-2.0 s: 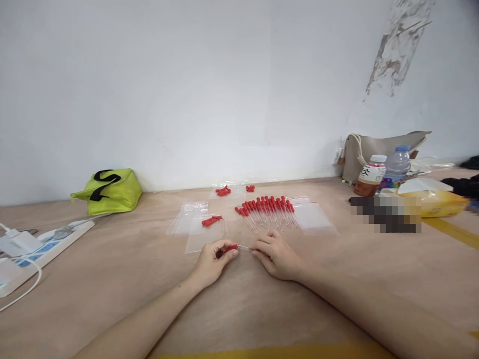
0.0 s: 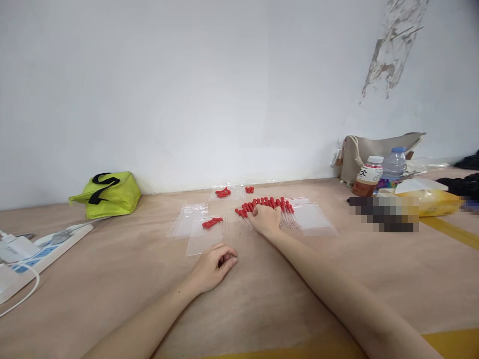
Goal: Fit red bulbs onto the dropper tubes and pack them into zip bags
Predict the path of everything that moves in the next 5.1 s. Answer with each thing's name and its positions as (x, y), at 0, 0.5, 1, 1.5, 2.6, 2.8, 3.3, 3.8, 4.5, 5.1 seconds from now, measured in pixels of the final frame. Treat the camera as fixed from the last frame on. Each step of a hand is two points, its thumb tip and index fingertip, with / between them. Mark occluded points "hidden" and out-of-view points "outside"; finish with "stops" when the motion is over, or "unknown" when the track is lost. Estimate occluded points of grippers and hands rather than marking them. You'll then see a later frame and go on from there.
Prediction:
red rubber bulb: hidden (217, 219) (217, 207) (234, 246) (235, 244) (235, 247) (237, 256) (237, 250) (251, 207) hidden
clear dropper tube: hidden hidden hidden (254, 238) (249, 247) (249, 249) (251, 253) (249, 250) hidden hidden
left hand: (234, 257)/(236, 258) (216, 218)/(222, 215) (218, 211)/(224, 207) (239, 255)/(229, 249) (240, 247)/(241, 246) (239, 249)/(242, 248) (243, 256)/(247, 257) (240, 253)/(246, 253) (235, 255)/(238, 248) (235, 255)/(238, 255)
right hand: (250, 212)/(254, 216) (229, 224)/(234, 217) (248, 228)/(244, 223) (263, 242)/(258, 242) (256, 254)/(253, 255) (257, 254)/(252, 256) (260, 252)/(257, 256) (255, 253)/(255, 257) (251, 210)/(253, 219) (252, 213)/(259, 218)

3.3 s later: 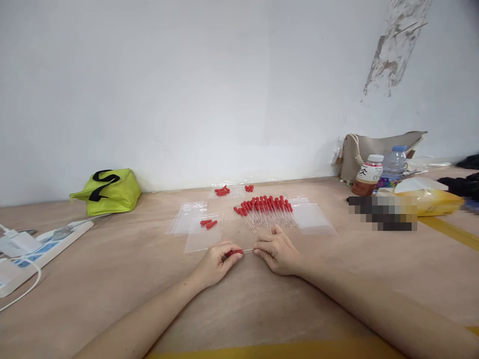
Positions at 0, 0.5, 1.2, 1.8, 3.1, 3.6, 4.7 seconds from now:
red rubber bulb: (235, 253) (234, 248) (250, 205) hidden hidden hidden hidden
red rubber bulb: (205, 222) (205, 222) (205, 222) (205, 222) (223, 221) (221, 224) (235, 248)
clear dropper tube: hidden hidden hidden hidden hidden (260, 228) (247, 249)
red rubber bulb: (211, 224) (211, 224) (211, 224) (211, 224) (229, 220) stops
clear zip bag: (203, 234) (203, 234) (203, 234) (203, 234) (222, 232) (222, 233) (217, 226)
left hand: (241, 254)/(245, 255) (238, 251)/(244, 251) (232, 252)/(236, 246) (233, 252)/(236, 252) (230, 224)/(230, 221) (224, 225)/(228, 218) (238, 248)/(243, 250)
right hand: (257, 250)/(255, 253) (253, 251)/(253, 255) (250, 209)/(252, 217) (251, 211)/(257, 216) (266, 229)/(261, 225) (269, 232)/(262, 230) (257, 250)/(249, 250)

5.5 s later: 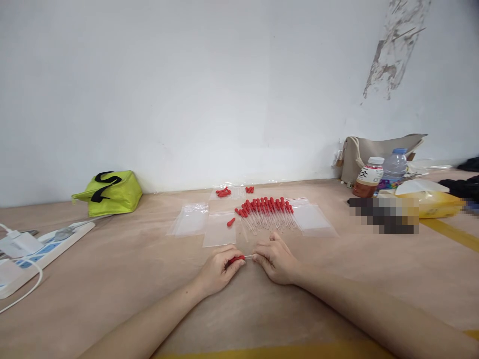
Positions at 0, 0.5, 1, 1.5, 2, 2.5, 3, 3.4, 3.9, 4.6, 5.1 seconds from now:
red rubber bulb: (237, 259) (235, 249) (257, 205) hidden hidden hidden hidden hidden hidden hidden hidden
red rubber bulb: (231, 222) (231, 222) (231, 222) (231, 222) (230, 219) (236, 242) (237, 244) (237, 249) (239, 257) (237, 251) (217, 224)
clear dropper tube: hidden hidden hidden hidden (256, 233) (256, 237) (251, 244) (251, 249) (252, 255) (247, 250) (233, 245)
left hand: (244, 259)/(246, 265) (231, 250)/(237, 239) (232, 249)/(235, 247) (231, 243)/(233, 241) (233, 218)/(229, 221) (238, 245)/(243, 246) (241, 248)/(244, 246) (243, 250)/(244, 252) (245, 257)/(245, 262) (239, 253)/(243, 253) (226, 230)/(220, 225)
right hand: (257, 254)/(258, 262) (255, 254)/(253, 258) (256, 209)/(258, 216) (240, 229)/(247, 230) (266, 239)/(265, 242) (266, 240)/(260, 241) (263, 246)/(258, 248) (260, 250)/(255, 254) (260, 253)/(260, 259) (256, 252)/(252, 255) (252, 255)/(253, 261)

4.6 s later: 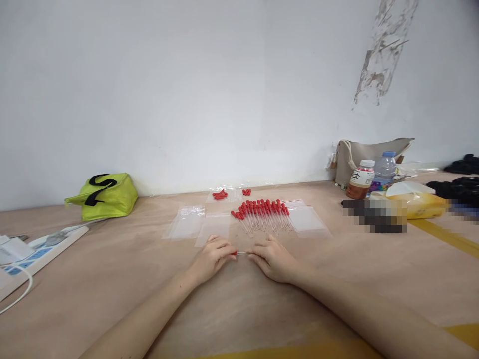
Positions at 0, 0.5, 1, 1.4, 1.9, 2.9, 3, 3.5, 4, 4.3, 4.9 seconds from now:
red rubber bulb: (234, 254) (214, 227) (234, 205) (235, 208) hidden hidden hidden hidden hidden hidden hidden
clear dropper tube: (243, 253) (230, 248) hidden hidden hidden hidden hidden hidden hidden hidden hidden
clear zip bag: (213, 228) (213, 228) (215, 226) (217, 225) (224, 255) (236, 271) (235, 272) (234, 269) (239, 264) (246, 261) (243, 257)
dropper with red bulb: hidden hidden hidden hidden hidden hidden hidden hidden (287, 217) (279, 211) (284, 209)
left hand: (235, 256)/(239, 256) (222, 233)/(216, 228) (238, 201)/(235, 200) (232, 213)/(230, 210) (225, 299)/(231, 263) (229, 292)/(239, 264) (228, 290)/(237, 263) (225, 285)/(234, 252) (230, 278)/(236, 249) (235, 272)/(242, 251) (225, 278)/(234, 256)
right hand: (253, 255)/(248, 258) (248, 258)/(249, 264) (256, 252)/(256, 256) (257, 252)/(256, 256) (258, 252)/(256, 256) (264, 297)/(248, 277) (267, 303)/(245, 272) (269, 306)/(242, 274) (272, 295)/(254, 276) (269, 210)/(270, 211) (272, 192)/(272, 195)

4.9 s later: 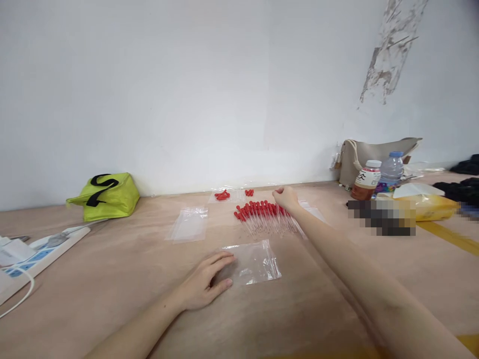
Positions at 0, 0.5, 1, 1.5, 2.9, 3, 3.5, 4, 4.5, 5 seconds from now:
dropper with red bulb: (288, 210) (292, 239) (275, 250) (257, 270) (261, 273) stops
dropper with red bulb: hidden hidden hidden (294, 219) (300, 226) (301, 237) (276, 250) (258, 263) stops
left hand: (230, 282)/(238, 259) (227, 281)/(237, 257) (236, 286)/(243, 251) (236, 287)/(244, 254) (235, 289)/(244, 261) (234, 289)/(244, 260) (234, 287)/(242, 256) (235, 288)/(242, 255) (234, 288)/(232, 275) (234, 289)/(242, 261)
right hand: (276, 193)/(276, 195) (299, 219)/(303, 221) (284, 240)/(287, 239) (275, 263)/(276, 260) (308, 203)/(309, 208) (310, 217)/(311, 222) (288, 244)/(290, 244) (274, 257)/(272, 262) (293, 212)/(291, 211) (282, 196)/(282, 200)

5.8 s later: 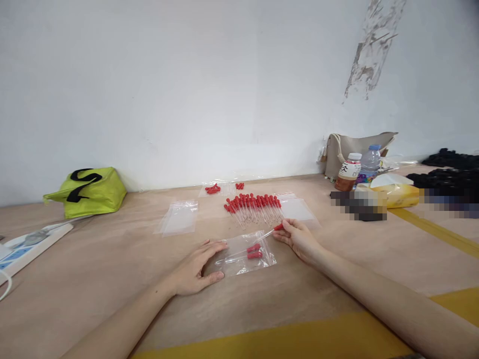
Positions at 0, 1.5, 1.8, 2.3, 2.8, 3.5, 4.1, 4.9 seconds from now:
dropper with red bulb: (270, 232) (243, 250) stops
dropper with red bulb: (279, 207) (277, 199) (272, 203) (281, 220) (260, 236) (242, 245) stops
dropper with red bulb: hidden hidden hidden hidden hidden hidden (260, 197) (277, 199)
left hand: (222, 274)/(230, 247) (222, 275)/(217, 265) (222, 275)/(221, 261) (222, 273)/(229, 248) (222, 274)/(228, 244) (222, 275)/(225, 255) (222, 276)/(228, 251) (222, 275)/(230, 250)
right hand: (280, 219)/(284, 223) (270, 195)/(271, 194) (263, 194)/(265, 196) (290, 200)/(290, 208) (270, 230)/(273, 228) (259, 239)/(258, 239) (253, 194)/(254, 195) (282, 178)/(284, 177)

